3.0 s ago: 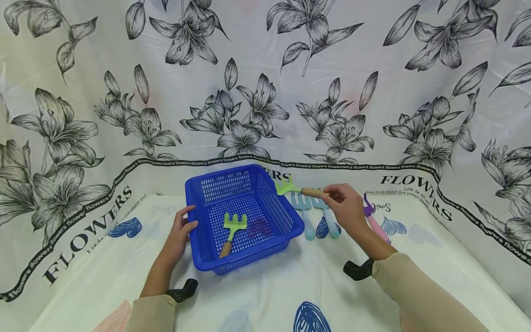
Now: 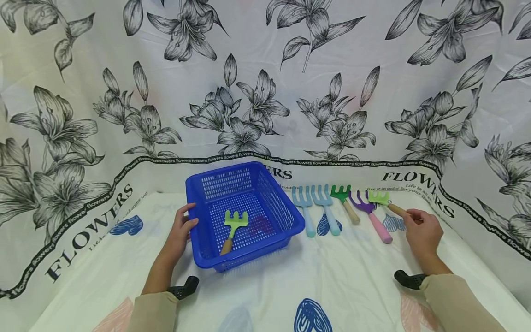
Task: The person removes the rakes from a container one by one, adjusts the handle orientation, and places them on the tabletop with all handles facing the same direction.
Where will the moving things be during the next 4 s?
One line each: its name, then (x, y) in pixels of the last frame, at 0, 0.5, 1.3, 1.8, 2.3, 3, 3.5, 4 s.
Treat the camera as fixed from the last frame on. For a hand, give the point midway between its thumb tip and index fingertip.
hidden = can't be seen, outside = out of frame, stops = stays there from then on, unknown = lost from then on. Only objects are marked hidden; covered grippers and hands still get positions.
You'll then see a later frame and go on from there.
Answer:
right hand: (404, 214) (407, 219) (405, 228) (406, 222) (408, 220) (406, 216) (380, 204) (351, 201)

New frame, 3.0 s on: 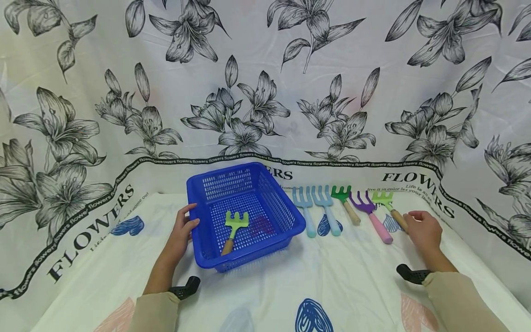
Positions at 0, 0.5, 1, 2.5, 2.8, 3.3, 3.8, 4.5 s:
right hand: (406, 216) (380, 204) (351, 201) (297, 203) (288, 204) (266, 207) (251, 209) (235, 217)

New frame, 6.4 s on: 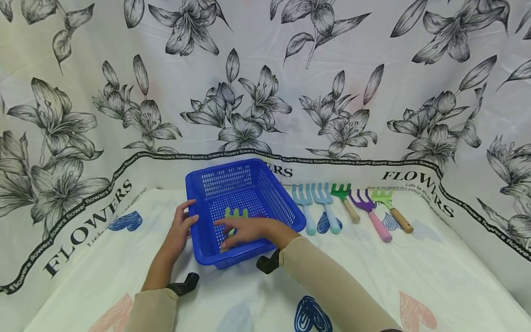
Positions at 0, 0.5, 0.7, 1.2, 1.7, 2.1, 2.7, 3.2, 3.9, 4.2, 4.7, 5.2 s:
lime green toy rake with wooden handle: (232, 230) (238, 227) (239, 226) (240, 227) (240, 226) (241, 226) (240, 224) (242, 219) (245, 209) (246, 206) (254, 206) (261, 206)
right hand: (210, 237) (213, 241) (214, 241) (215, 245) (214, 245) (214, 243) (216, 230) (219, 229) (226, 212) (235, 206) (252, 202) (262, 200)

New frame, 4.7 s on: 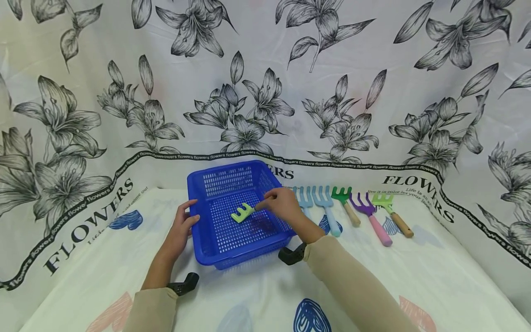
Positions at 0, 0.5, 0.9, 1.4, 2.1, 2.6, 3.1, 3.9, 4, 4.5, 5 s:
lime green toy rake with wooden handle: (256, 207) (263, 207) (274, 204) (291, 197) (323, 197) (344, 203) (366, 203) (392, 209) (395, 209) (407, 211) (414, 212)
right hand: (254, 203) (264, 201) (284, 196) (308, 192) (343, 195) (359, 201) (380, 203) (407, 210) (409, 211) (421, 213) (430, 215)

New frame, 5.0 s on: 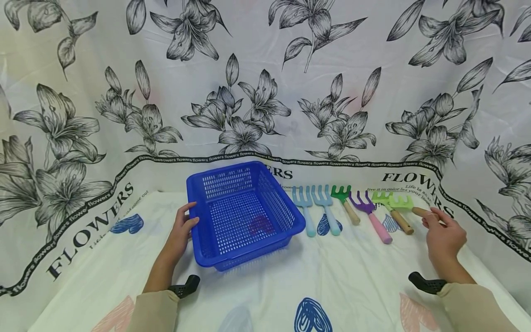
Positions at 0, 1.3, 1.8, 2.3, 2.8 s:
right hand: (428, 211) (437, 234) (434, 238) (433, 239) unknown

